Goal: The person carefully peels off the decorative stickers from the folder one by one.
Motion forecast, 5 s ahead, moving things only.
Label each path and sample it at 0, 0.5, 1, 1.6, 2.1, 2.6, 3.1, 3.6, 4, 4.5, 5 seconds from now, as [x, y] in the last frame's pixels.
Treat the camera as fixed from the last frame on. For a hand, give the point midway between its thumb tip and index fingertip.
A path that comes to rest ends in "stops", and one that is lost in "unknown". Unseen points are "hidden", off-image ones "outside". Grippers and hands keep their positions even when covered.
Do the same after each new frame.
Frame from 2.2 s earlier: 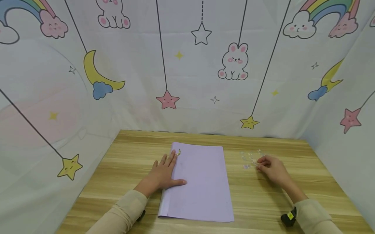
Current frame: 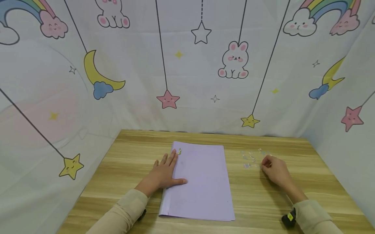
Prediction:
right hand: [257, 165] [254, 158] [242, 154] [221, 152] [203, 151] [189, 152] [180, 152] stops

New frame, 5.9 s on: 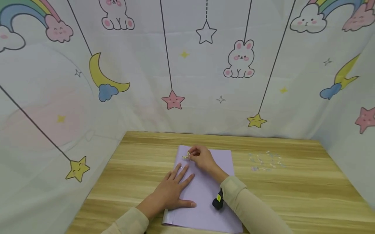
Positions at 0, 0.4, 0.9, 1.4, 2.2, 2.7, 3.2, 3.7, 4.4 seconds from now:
yellow crescent moon sticker: [187, 157] [193, 156] [200, 153] [212, 151] [224, 151] [238, 151] [253, 152] [272, 158] [282, 170]
right hand: [186, 155] [191, 154] [198, 151] [209, 149] [222, 149] [236, 150] [251, 150] [268, 157] [279, 169]

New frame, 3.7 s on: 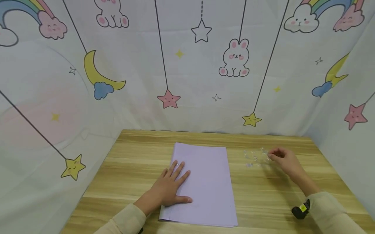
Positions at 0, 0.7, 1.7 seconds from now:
yellow crescent moon sticker: [266, 154] [276, 166] [274, 168]
right hand: [263, 154] [273, 165] [272, 168]

